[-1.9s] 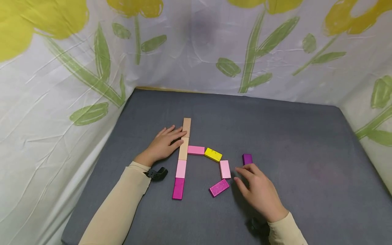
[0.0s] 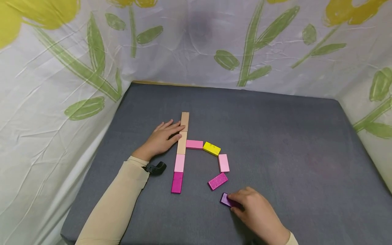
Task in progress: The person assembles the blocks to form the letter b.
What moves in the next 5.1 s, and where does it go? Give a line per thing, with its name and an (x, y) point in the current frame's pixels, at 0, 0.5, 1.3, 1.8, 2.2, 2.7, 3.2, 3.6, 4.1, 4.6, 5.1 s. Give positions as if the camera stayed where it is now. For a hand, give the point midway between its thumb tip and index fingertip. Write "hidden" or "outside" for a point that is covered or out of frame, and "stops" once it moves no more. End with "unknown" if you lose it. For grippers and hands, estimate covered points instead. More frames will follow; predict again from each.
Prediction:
purple block: (228, 201) (213, 208) (194, 196) (190, 191) stops
right hand: (226, 203) (209, 209) (190, 197) (186, 192) (186, 191) (191, 189) (207, 187) (207, 189) (203, 191) (203, 190) (219, 168)

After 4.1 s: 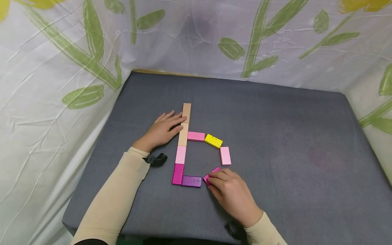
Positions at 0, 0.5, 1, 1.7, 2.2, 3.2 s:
right hand: (204, 183) (204, 182) (220, 160) (218, 162) (216, 163) (214, 139)

